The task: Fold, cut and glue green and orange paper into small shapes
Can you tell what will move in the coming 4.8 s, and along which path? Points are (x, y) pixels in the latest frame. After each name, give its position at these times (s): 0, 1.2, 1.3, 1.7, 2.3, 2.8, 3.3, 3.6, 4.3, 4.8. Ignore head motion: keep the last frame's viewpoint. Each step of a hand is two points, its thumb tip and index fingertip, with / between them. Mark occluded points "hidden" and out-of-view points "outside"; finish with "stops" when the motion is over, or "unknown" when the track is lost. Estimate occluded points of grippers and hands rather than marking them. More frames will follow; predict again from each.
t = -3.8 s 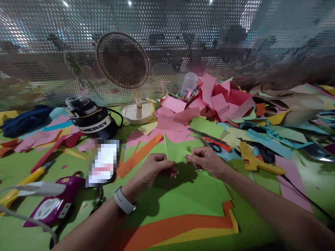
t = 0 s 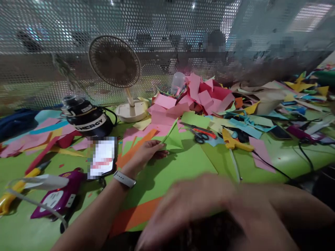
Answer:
folded green paper piece: (173, 138) (173, 137) (174, 136) (179, 137) (173, 137) (155, 129) stops
black-handled scissors: (197, 135) (202, 122) (200, 123) (189, 128) (187, 128) (181, 150) stops
left hand: (167, 145)/(164, 148) (167, 143)/(163, 147) (168, 143)/(164, 147) (166, 141)/(161, 135) (170, 145)/(165, 152) (157, 135)/(154, 140) (158, 136)/(157, 141) (159, 137)/(159, 141) (159, 136)/(159, 141) (160, 137)/(156, 141)

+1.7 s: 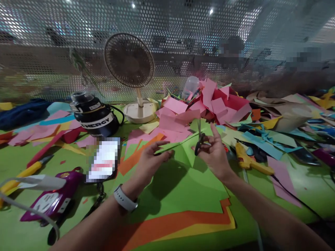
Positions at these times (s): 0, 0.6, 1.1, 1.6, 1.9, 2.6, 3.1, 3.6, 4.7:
folded green paper piece: (187, 148) (181, 147) (162, 136) stops
black-handled scissors: (200, 139) (198, 140) (188, 163) stops
left hand: (174, 152)/(168, 143) (176, 156)/(171, 163) (164, 143)/(159, 148) (165, 144)/(164, 150) (166, 146)/(165, 150) (167, 145)/(166, 151) (168, 146)/(162, 150) stops
right hand: (193, 148)/(211, 123) (191, 148)/(196, 138) (183, 171)/(187, 168) stops

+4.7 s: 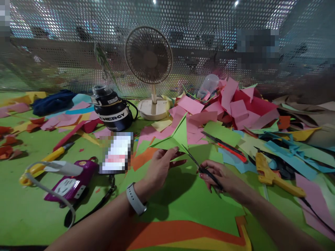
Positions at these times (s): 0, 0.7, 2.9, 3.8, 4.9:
folded green paper piece: (177, 137) (177, 138) (182, 140) (185, 142) (188, 145)
left hand: (181, 147)/(173, 152) (180, 148)/(173, 152) (184, 150)/(175, 155) (186, 152)/(179, 159) (188, 157)/(184, 172)

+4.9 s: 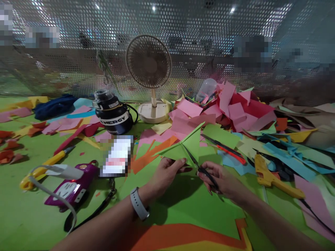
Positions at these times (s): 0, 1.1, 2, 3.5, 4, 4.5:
folded green paper piece: (187, 147) (184, 144) (190, 158) (186, 177) (183, 173) (182, 173)
black-handled scissors: (200, 168) (201, 167) (215, 156) stops
left hand: (187, 159)/(183, 174) (184, 156)/(181, 163) (178, 166)/(170, 161) (177, 177)/(178, 175) (170, 175)/(171, 178) (170, 176)/(173, 176)
right hand: (195, 175)/(201, 175) (195, 177)/(199, 174) (217, 163)/(218, 160) (196, 182)/(191, 184) (190, 173)/(187, 171) (190, 175)/(188, 169)

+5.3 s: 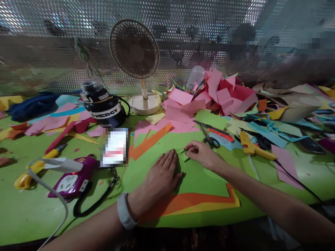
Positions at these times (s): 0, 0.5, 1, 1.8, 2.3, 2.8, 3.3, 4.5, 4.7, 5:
left hand: (181, 173)/(177, 155) (181, 173)/(178, 155) (191, 184)/(186, 159) (194, 186)/(186, 164) (192, 187)/(186, 165) (191, 159)/(182, 172) (188, 162)/(180, 176) (180, 179)/(180, 152) (180, 179)/(180, 152) (180, 169)/(177, 155)
right hand: (186, 154)/(185, 151) (186, 154)/(186, 152) (187, 155)/(185, 152) (191, 157)/(189, 151) (189, 160)/(197, 161) (189, 162)/(198, 162) (187, 164)/(200, 162) (189, 167)/(194, 166) (187, 163)/(183, 160) (183, 163)/(185, 164)

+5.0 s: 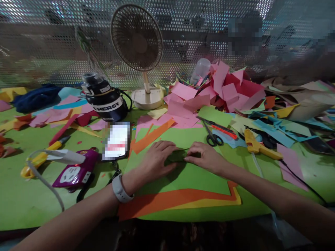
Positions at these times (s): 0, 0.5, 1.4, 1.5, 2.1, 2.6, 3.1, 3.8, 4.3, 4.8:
left hand: (181, 164)/(179, 151) (176, 157)/(175, 161) (175, 154)/(175, 158) (175, 155)/(175, 158) (175, 154)/(175, 156) (183, 168)/(181, 160) (184, 176)/(181, 158) (188, 183)/(180, 161) stops
right hand: (185, 159)/(186, 160) (183, 157)/(185, 156) (187, 154)/(186, 155) (189, 155)/(186, 156) (187, 167)/(183, 159) (186, 169)/(183, 158) (192, 164)/(187, 159) (192, 159)/(188, 158) (184, 157)/(192, 164) (186, 156)/(192, 164)

